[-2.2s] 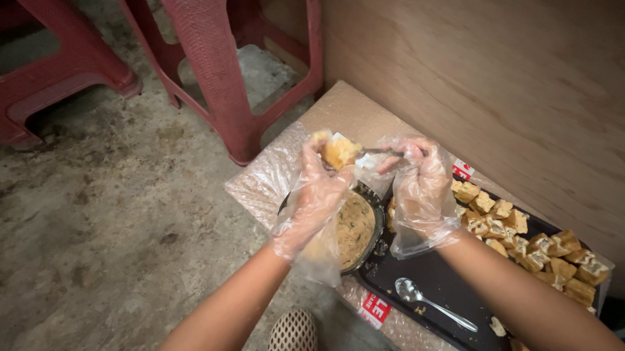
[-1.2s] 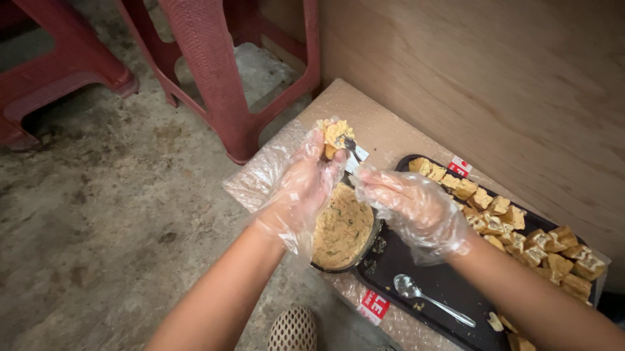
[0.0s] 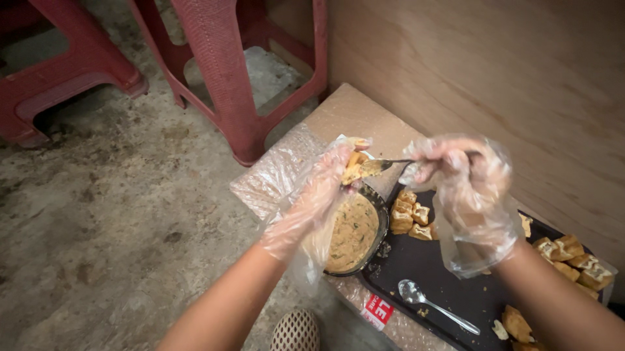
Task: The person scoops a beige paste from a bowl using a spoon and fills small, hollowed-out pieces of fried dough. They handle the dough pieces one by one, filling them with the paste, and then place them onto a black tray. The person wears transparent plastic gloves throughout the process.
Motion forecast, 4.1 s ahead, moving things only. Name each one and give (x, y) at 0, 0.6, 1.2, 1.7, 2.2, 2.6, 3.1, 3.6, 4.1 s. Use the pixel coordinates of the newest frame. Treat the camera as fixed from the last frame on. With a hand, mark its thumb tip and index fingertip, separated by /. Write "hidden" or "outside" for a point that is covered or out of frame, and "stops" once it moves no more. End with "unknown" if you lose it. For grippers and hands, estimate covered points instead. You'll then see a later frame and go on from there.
metal spoon with paste: (393, 162) (414, 139) (365, 172) (381, 178) (393, 162) (393, 158) (414, 142) (396, 145) (424, 134)
hollow fried dough piece: (354, 167) (353, 167) (334, 157) (330, 153) (336, 156) (346, 164) (365, 164) (357, 160) (365, 165)
left hand: (347, 150)/(367, 152) (338, 150)/(362, 163) (330, 139)/(345, 160) (326, 137)/(339, 149) (327, 140)/(354, 142) (340, 150)/(365, 153) (367, 186)/(367, 155) (358, 179)/(349, 149) (365, 185)/(364, 153)
right hand: (449, 151)/(433, 153) (475, 103)/(458, 117) (411, 208)/(395, 197) (401, 223)/(392, 212) (465, 166)/(449, 165) (457, 155)/(439, 156) (459, 112)/(446, 123) (444, 134)/(432, 143) (489, 103)/(479, 111)

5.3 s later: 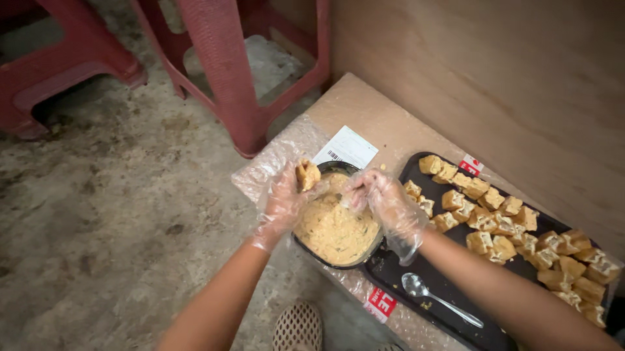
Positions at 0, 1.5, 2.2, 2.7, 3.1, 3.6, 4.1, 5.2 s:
metal spoon with paste: (344, 194) (404, 163) (385, 162) (374, 163) (425, 138) (400, 151) (410, 155) (391, 157)
hollow fried dough piece: (308, 175) (323, 160) (352, 156) (336, 141) (333, 141) (348, 153) (341, 172) (350, 172)
left hand: (323, 185)/(309, 165) (338, 174)/(327, 152) (368, 170)/(353, 149) (346, 148)/(347, 142) (351, 158)/(332, 123) (351, 170)/(343, 136) (348, 186)/(333, 139) (365, 191)/(351, 160)
right hand: (365, 180)/(357, 188) (453, 135)/(434, 143) (424, 221)/(415, 193) (396, 217)/(376, 211) (478, 141)/(457, 141) (462, 125)/(446, 136) (463, 134)/(448, 142) (449, 130)/(433, 138)

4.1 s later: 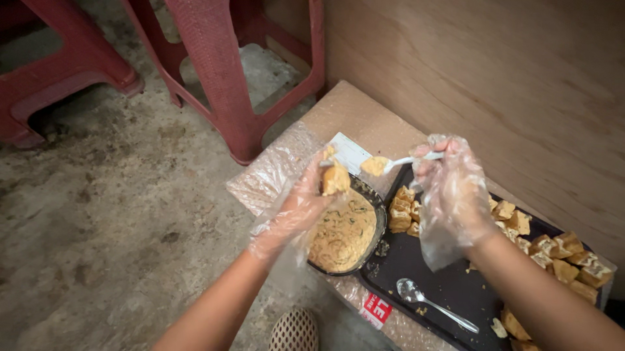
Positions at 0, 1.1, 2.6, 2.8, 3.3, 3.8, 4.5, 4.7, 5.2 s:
metal spoon with paste: (402, 161) (383, 163) (409, 159) (394, 164) (397, 155) (378, 195) hidden hidden hidden
hollow fried dough piece: (335, 178) (344, 178) (338, 170) (339, 169) (339, 176) (325, 171) (389, 186) (465, 172) (564, 217)
left hand: (342, 192)/(327, 145) (359, 196)/(345, 167) (357, 184)/(344, 155) (355, 184)/(341, 147) (346, 190)/(335, 167) (349, 185)/(334, 160) (336, 153)/(385, 160) (345, 159)/(361, 164) (398, 163)/(403, 167)
right hand: (452, 140)/(438, 148) (438, 137)/(424, 144) (468, 129)/(459, 138) (452, 134)/(438, 143) (449, 135)/(439, 147) (398, 173)/(388, 174) (365, 200)/(365, 175) (415, 187)/(416, 164) (524, 228)/(530, 211)

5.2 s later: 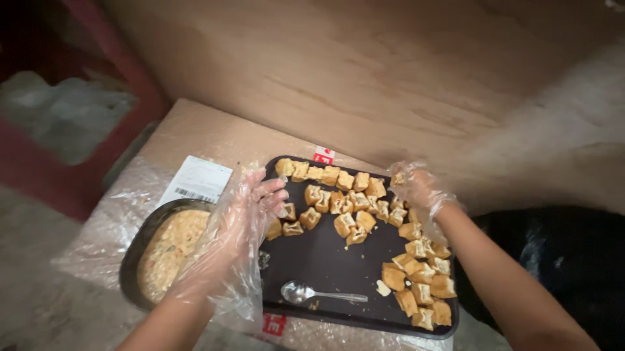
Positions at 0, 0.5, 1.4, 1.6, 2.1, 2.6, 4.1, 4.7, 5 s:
hollow fried dough piece: (398, 178) (392, 186) (391, 194) stops
hollow fried dough piece: hidden hidden hidden (416, 200) (411, 187) (213, 215) (193, 225) (189, 230) (183, 236)
left hand: (248, 176)/(262, 175) (267, 176)/(280, 174) (272, 173)/(279, 172) (272, 174)/(282, 172) (272, 194)/(272, 184) (233, 237)/(188, 206) (197, 232)/(184, 208) (186, 241)/(179, 217) (184, 241)/(173, 225)
right hand: (394, 190)/(394, 173) (394, 196)/(386, 180) (406, 169)/(396, 176) (410, 203)/(414, 199) (410, 184)/(411, 179) (222, 207)/(217, 203) (229, 217)/(229, 227) (201, 235)/(201, 227) (191, 235)/(205, 229)

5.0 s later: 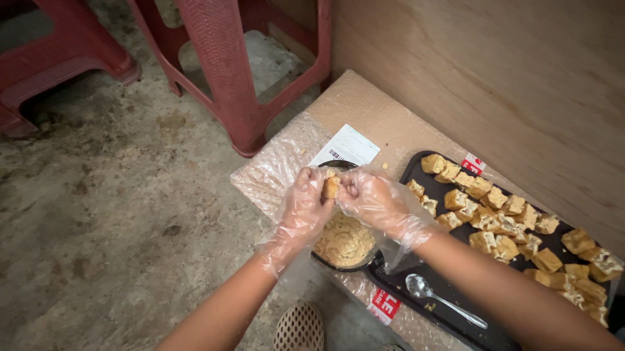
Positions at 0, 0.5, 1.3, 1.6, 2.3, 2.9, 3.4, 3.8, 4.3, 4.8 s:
metal spoon with paste: hidden hidden hidden hidden hidden (357, 190) (351, 204) (353, 219) (381, 197) (378, 165)
hollow fried dough piece: (330, 187) (330, 181) (332, 180) (337, 189) (329, 194) (310, 193) (309, 187) (307, 184) (306, 180) (331, 182)
left hand: (331, 192)/(328, 174) (339, 185)/(335, 180) (345, 185)/(343, 174) (347, 201)/(338, 175) (341, 203)/(341, 182) (319, 200)/(313, 183) (317, 195)/(309, 176) (314, 194)/(306, 177) (317, 188)/(304, 166) (342, 195)/(324, 164)
right hand: (338, 189)/(345, 188) (346, 192)/(347, 187) (357, 201)/(338, 186) (357, 193)/(350, 189) (354, 194)/(345, 185) (375, 187)/(364, 189) (362, 186)/(355, 201) (364, 188)/(356, 200) (401, 167)/(391, 179) (416, 148)/(405, 155)

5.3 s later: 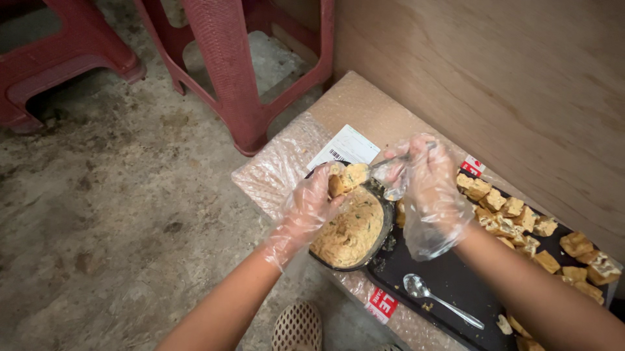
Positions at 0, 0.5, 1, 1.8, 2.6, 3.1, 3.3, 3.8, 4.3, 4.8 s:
metal spoon with paste: (381, 164) (370, 172) (371, 167) (380, 162) (377, 173) (354, 190) (355, 193) (351, 211) (379, 153) (380, 158)
hollow fried dough piece: (339, 182) (345, 178) (347, 182) (360, 183) (331, 174) (312, 176) (310, 175) (309, 173) (327, 171) (340, 176)
left hand: (347, 198)/(336, 166) (349, 188)/(338, 166) (350, 188)/(342, 168) (356, 188)/(355, 176) (319, 162)/(336, 166) (299, 170)/(315, 167) (299, 167)/(314, 165) (297, 165)/(312, 161) (313, 161)/(328, 164) (329, 166)/(342, 166)
right hand: (413, 142)/(406, 144) (388, 153)/(377, 165) (393, 127)/(386, 137) (399, 118)/(391, 126) (389, 151)/(374, 160) (369, 182)/(359, 187) (371, 178)/(361, 190) (367, 182)/(361, 198) (424, 137)/(408, 147) (413, 145)/(393, 158)

